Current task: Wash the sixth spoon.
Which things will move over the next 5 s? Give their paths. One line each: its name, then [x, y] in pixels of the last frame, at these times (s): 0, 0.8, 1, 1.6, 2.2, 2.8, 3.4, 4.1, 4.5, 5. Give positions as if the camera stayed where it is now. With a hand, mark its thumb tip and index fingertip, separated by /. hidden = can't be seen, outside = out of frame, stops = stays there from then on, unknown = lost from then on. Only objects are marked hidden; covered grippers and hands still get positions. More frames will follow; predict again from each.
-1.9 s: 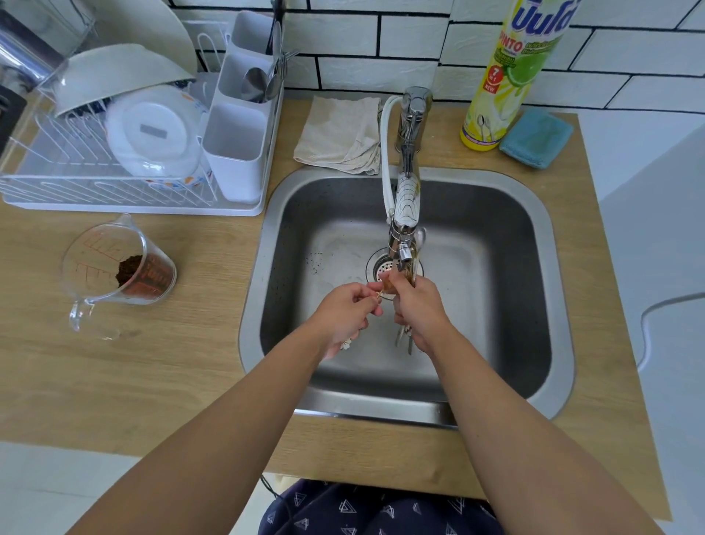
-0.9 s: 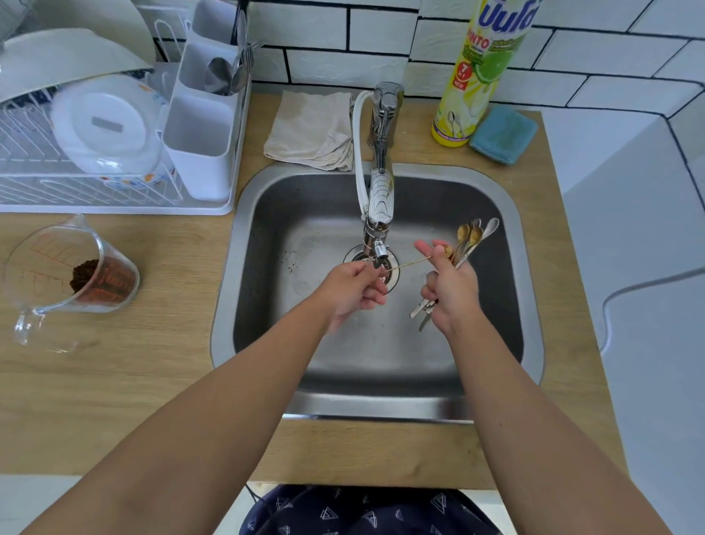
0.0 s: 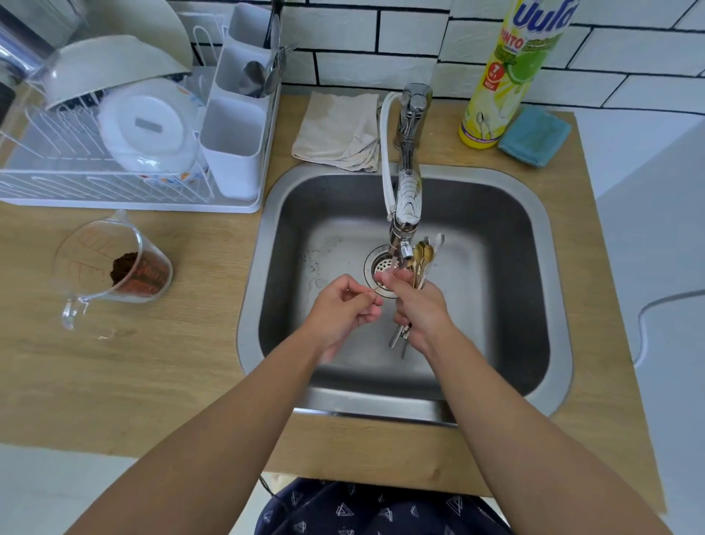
gold spoon with flower-tipped handle: [373, 293] [356, 298] [352, 299] [368, 294] [379, 291] [373, 294] [439, 264] [378, 292] [374, 307] [355, 318]
bunch of gold and silver spoons: [415, 287] [410, 281] [406, 280] [407, 288] [423, 288] [415, 290] [498, 279] [415, 296] [416, 296] [406, 291]
left hand: [372, 299]/[367, 296] [340, 310]/[343, 310] [336, 312]/[341, 315] [366, 295]/[369, 306] [364, 298]/[373, 306] [368, 300]/[374, 310] [396, 271]/[404, 278] [378, 302]/[374, 296] [366, 330]/[362, 318] [335, 354]/[336, 338]
right hand: [382, 276]/[386, 276] [382, 272]/[380, 269] [379, 267]/[374, 270] [374, 276]/[374, 281] [388, 270]/[386, 276] [381, 280]/[381, 279] [479, 251]/[474, 257] [378, 281]/[387, 279] [379, 288]/[390, 282] [384, 276]/[378, 286]

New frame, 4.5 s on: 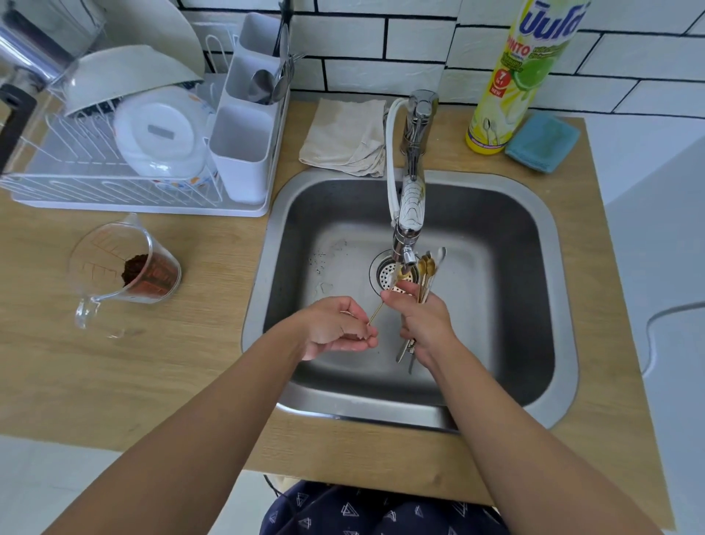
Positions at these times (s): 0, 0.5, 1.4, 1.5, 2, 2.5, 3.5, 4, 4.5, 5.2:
gold spoon with flower-tipped handle: [378, 311] [359, 322] [446, 271] [440, 269] [351, 280] [377, 295] hidden hidden hidden hidden
bunch of gold and silver spoons: [420, 301] [411, 296] [510, 292] [506, 292] [412, 297] [420, 290] [407, 293] [378, 301] stops
left hand: [369, 335]/[365, 322] [338, 358]/[339, 341] [411, 272]/[425, 272] [411, 269]/[418, 268] [311, 270]/[328, 271] [364, 303]/[367, 301] [407, 310]/[399, 317] [378, 314]/[378, 324] [374, 302]/[364, 323] [376, 298]/[369, 324]
right hand: [383, 292]/[394, 287] [389, 280]/[382, 290] [495, 262]/[487, 262] [487, 263]/[483, 265] [398, 270]/[388, 283] [407, 266]/[396, 270] [395, 266]/[373, 291] [394, 271]/[384, 271] [394, 273]/[388, 265] [401, 270]/[395, 266]

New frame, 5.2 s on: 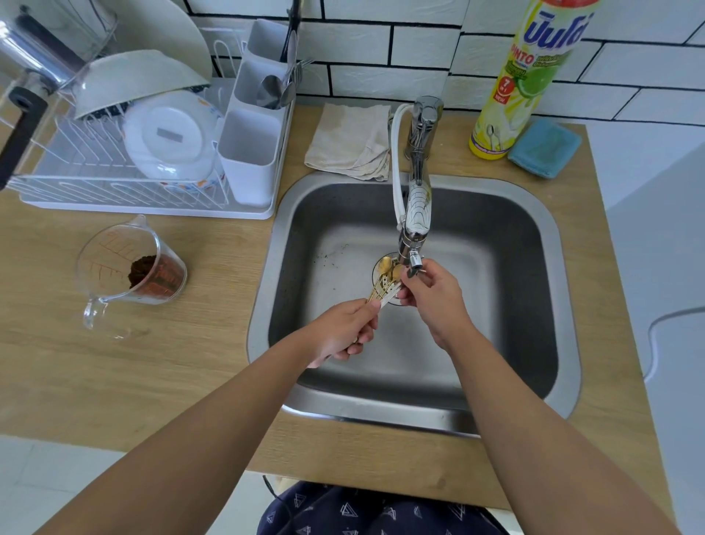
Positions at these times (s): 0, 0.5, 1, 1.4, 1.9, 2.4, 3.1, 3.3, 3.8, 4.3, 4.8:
bunch of gold and silver spoons: [378, 303] [379, 311] [380, 309] [384, 308] [382, 311] [383, 311] [395, 288] [415, 279] [454, 271] [390, 285] [375, 286]
left hand: [380, 301]/[373, 326] [377, 308]/[383, 324] [378, 306]/[387, 322] [383, 305]/[392, 320] [382, 306]/[392, 320] [381, 309]/[388, 327] [393, 281]/[400, 301] [398, 266]/[401, 285] [419, 258]/[426, 269] [384, 286]/[369, 306] [364, 294]/[355, 295]
right hand: [405, 273]/[399, 269] [401, 275]/[397, 273] [400, 273]/[391, 269] [390, 274]/[390, 263] [399, 273]/[390, 262] [397, 271]/[390, 263] [405, 263]/[401, 263] [435, 256]/[429, 260] [482, 254]/[472, 251] [398, 272]/[400, 264] [398, 269]/[392, 268]

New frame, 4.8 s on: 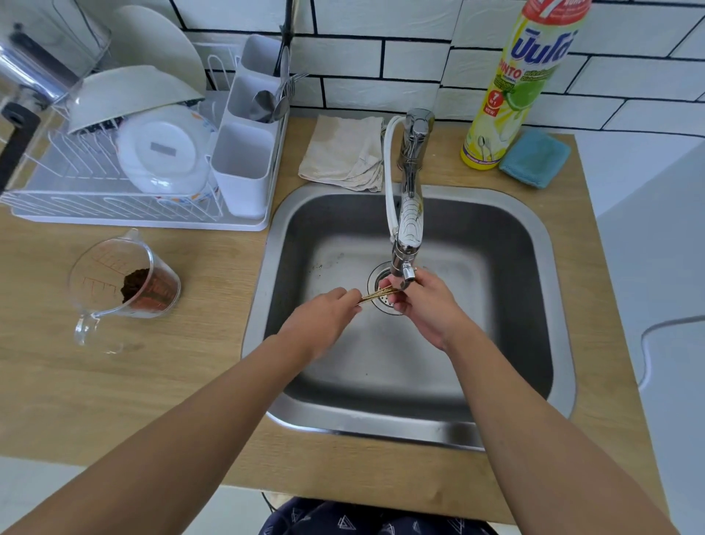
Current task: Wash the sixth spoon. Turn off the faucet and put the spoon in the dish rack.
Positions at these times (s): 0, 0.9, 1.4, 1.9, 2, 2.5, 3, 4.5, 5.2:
bunch of gold and silver spoons: [370, 297] [365, 295] [368, 304] [370, 309] [371, 309] [366, 311] [372, 310] [358, 306] [328, 299]
left hand: [359, 305]/[350, 306] [367, 298]/[351, 296] [376, 307]/[353, 305] [374, 310]/[352, 310] [375, 311]/[354, 310] [359, 306]/[348, 304] [364, 308]/[355, 311] [364, 306]/[347, 330] [330, 330]/[320, 320]
right hand: [393, 280]/[387, 278] [408, 282]/[401, 283] [398, 278]/[390, 287] [394, 287]/[392, 292] [394, 282]/[390, 289] [397, 289]/[381, 290] [396, 273]/[390, 289] [384, 290]/[385, 293] [432, 290]/[445, 278]

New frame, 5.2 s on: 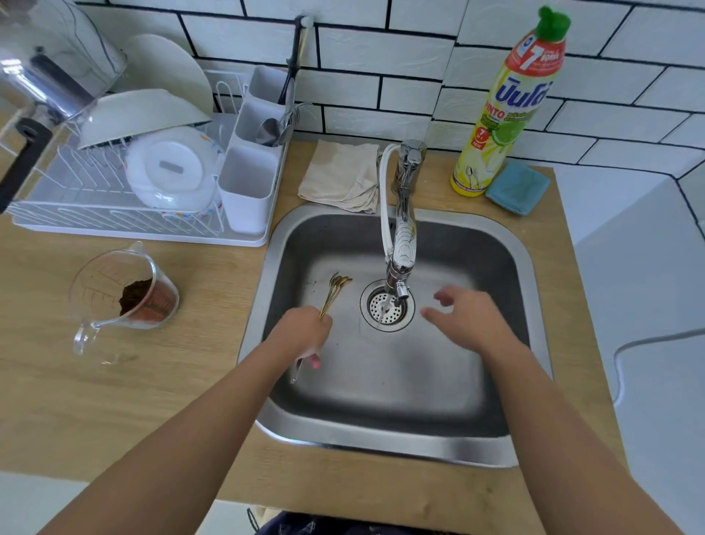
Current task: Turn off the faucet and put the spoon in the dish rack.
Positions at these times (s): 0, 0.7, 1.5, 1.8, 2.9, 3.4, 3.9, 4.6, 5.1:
bunch of gold and silver spoons: [323, 314] [325, 308] [326, 327] [331, 287] [316, 320] [324, 295] [320, 330] [323, 326] [396, 333]
left hand: [323, 344]/[314, 335] [332, 304]/[328, 322] [311, 346]/[313, 343] [334, 287]/[330, 311] [332, 327]/[318, 328] [329, 294]/[326, 311] [328, 336]/[319, 336] [322, 335]/[325, 344] [415, 344]/[395, 356]
right hand: [422, 308]/[435, 297] [426, 190]/[406, 166] [405, 338]/[422, 319] [441, 290]/[445, 288] [429, 327]/[427, 315] [440, 316]/[446, 315] [430, 344]/[429, 317] [412, 328]/[422, 330] [397, 306]/[388, 317]

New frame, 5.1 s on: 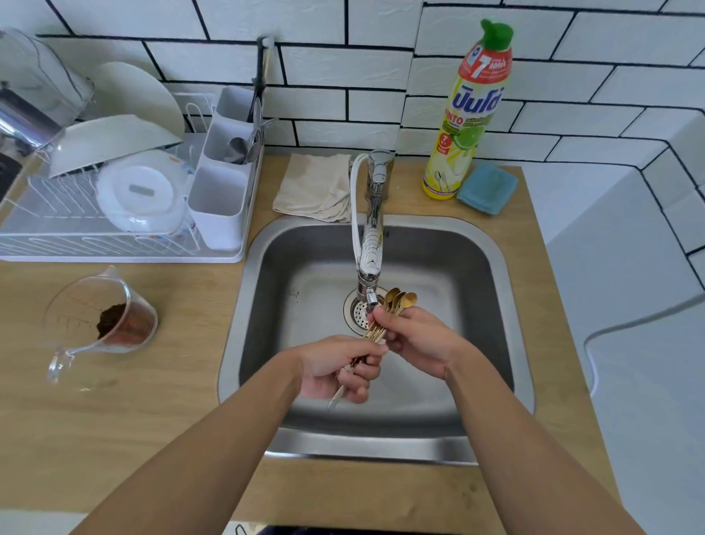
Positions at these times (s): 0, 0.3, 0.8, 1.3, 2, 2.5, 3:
bunch of gold and silver spoons: [371, 339] [385, 331] [389, 323] [389, 332] [491, 221] [238, 151] [238, 187]
left hand: [391, 349]/[371, 362] [381, 329]/[370, 354] [301, 297]/[349, 312] [307, 293]/[349, 308] [262, 232]/[280, 234] [125, 128]/[173, 142] [161, 148]/[193, 158]
right hand: [371, 313]/[364, 323] [385, 305]/[378, 315] [387, 308]/[373, 318] [370, 325]/[358, 334] [472, 206]/[449, 223] [219, 151]/[220, 176] [219, 194]/[229, 190]

